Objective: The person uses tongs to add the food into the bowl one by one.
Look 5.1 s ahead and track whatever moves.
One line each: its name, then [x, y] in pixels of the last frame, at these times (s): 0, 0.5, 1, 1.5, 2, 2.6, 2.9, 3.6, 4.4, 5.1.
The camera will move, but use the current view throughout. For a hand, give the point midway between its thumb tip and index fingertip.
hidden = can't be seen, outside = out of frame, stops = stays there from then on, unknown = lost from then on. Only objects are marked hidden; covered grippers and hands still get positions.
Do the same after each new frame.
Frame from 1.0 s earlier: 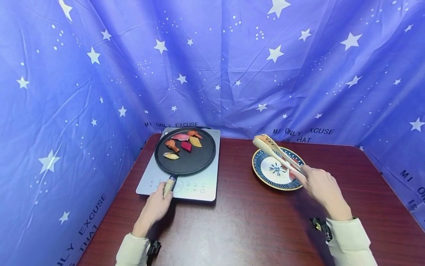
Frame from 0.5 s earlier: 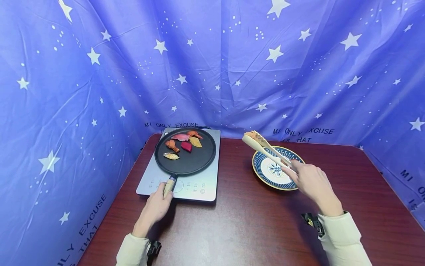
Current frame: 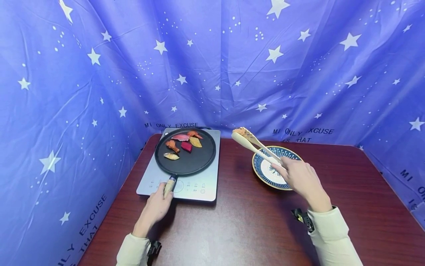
cream kitchen tongs: [259, 149] [250, 149] [243, 151] [234, 155] [228, 158] [221, 161] [218, 163] [214, 164] [207, 167] [202, 167]
golden fried chicken piece: [240, 133] [231, 133] [224, 135] [215, 140] [207, 144] [202, 149] [199, 152] [196, 154] [189, 159] [184, 160]
right hand: [283, 168] [273, 168] [265, 170] [257, 172] [249, 174] [242, 176] [239, 177] [235, 176] [226, 176] [221, 175]

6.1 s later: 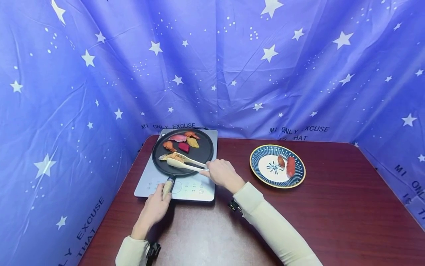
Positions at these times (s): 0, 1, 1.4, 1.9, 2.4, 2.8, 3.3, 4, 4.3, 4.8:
cream kitchen tongs: [193, 165] [198, 159] [199, 157] [199, 156] [197, 155] [197, 155] [198, 154] [216, 149] [232, 151] [252, 155]
golden fried chicken piece: [175, 157] [181, 151] stops
right hand: [211, 172] [215, 168] [216, 165] [215, 163] [214, 162] [213, 161] [215, 161] [236, 159] [250, 163] [271, 170]

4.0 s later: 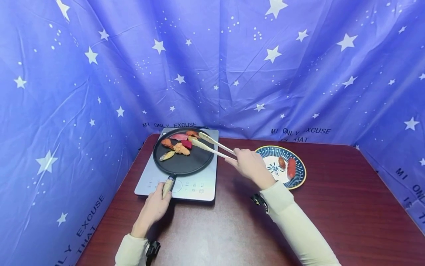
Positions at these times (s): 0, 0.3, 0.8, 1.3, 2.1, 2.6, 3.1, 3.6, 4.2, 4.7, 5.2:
cream kitchen tongs: [217, 149] [233, 151] [254, 155] [267, 157] [285, 166] [291, 166] [288, 170] [291, 171] [288, 171] [280, 170] [279, 166]
small brown chicken wing: [282, 163] [282, 163] [282, 163] [282, 163] [282, 163] [282, 163] [282, 163] [281, 161] [278, 162] [267, 159] [266, 154]
right hand: [237, 159] [251, 163] [272, 171] [285, 171] [303, 181] [311, 181] [308, 185] [307, 186] [305, 186] [299, 185] [297, 181]

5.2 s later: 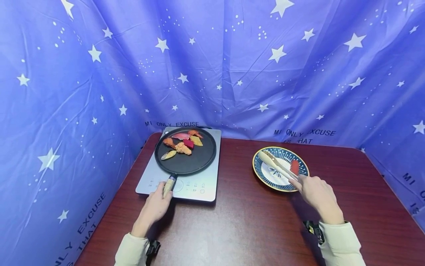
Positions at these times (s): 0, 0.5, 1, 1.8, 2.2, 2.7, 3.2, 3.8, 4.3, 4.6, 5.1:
cream kitchen tongs: [282, 168] [280, 165] [272, 161] [249, 157] [235, 158] [222, 159] [216, 162] [216, 162] [217, 158] [218, 155] [220, 152]
small brown chicken wing: [268, 155] [265, 151] [256, 147] [232, 145] [217, 146] [205, 149] [200, 152] [201, 152] [203, 148] [205, 145] [207, 142]
right hand: [300, 184] [298, 179] [293, 177] [270, 174] [255, 173] [240, 172] [232, 173] [232, 173] [233, 170] [234, 167] [234, 162]

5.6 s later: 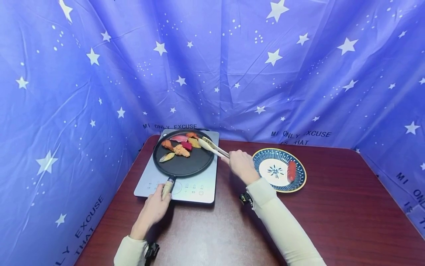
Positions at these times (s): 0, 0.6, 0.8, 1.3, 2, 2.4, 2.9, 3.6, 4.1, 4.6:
cream kitchen tongs: [218, 151] [217, 149] [216, 149] [216, 148] [224, 146] [235, 151] [254, 156] [277, 168] [295, 176] [307, 181]
right hand: [232, 160] [230, 157] [228, 156] [228, 155] [237, 155] [250, 162] [272, 169] [301, 180] [320, 191] [333, 195]

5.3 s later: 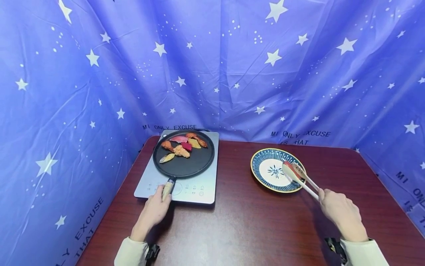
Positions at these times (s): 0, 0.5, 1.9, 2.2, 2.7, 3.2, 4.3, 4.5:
cream kitchen tongs: [305, 182] [300, 181] [287, 178] [286, 177] [286, 174] [283, 171] [261, 161] [255, 159]
red sausage: [291, 168] [287, 167] [274, 165] [271, 164] [272, 159] [268, 156] [244, 146] [238, 145]
right hand: [330, 196] [319, 197] [306, 193] [305, 193] [305, 191] [304, 189] [284, 178] [278, 177]

